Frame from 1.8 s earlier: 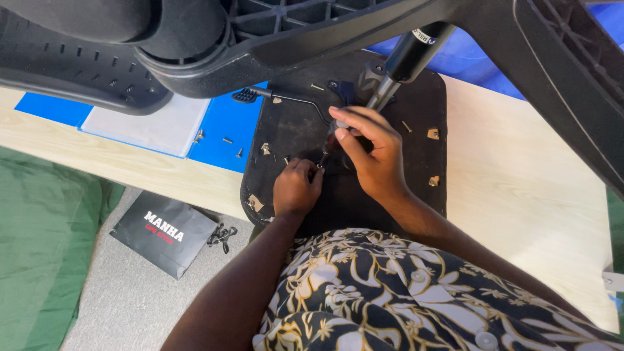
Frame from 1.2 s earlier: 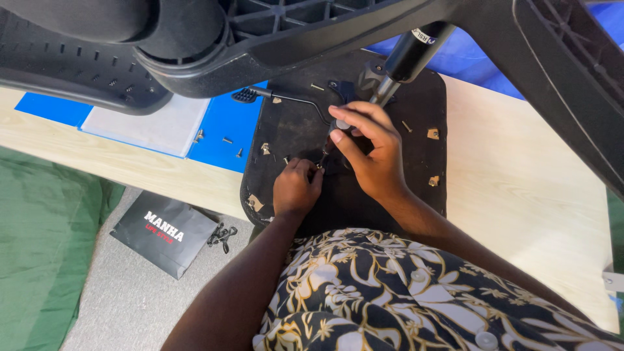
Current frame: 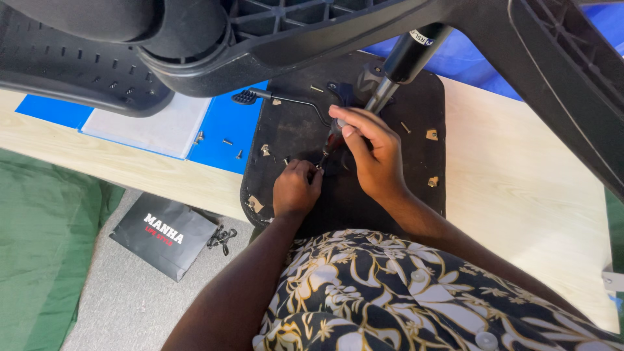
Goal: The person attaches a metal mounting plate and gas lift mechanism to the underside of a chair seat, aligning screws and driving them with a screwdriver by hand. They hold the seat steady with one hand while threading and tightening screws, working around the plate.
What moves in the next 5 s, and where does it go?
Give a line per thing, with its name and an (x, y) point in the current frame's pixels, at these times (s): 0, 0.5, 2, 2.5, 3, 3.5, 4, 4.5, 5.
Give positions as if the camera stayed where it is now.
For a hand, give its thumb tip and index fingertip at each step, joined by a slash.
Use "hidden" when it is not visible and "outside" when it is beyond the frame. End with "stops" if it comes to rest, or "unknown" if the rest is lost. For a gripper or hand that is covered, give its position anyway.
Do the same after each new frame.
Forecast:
right hand: (343, 128)/(332, 109) (340, 131)/(333, 110) (335, 134)/(330, 112) (333, 136)/(329, 112) (334, 138)/(330, 116) (333, 139)/(328, 116) (340, 134)/(332, 115) (344, 133)/(334, 113) (338, 134)/(330, 114)

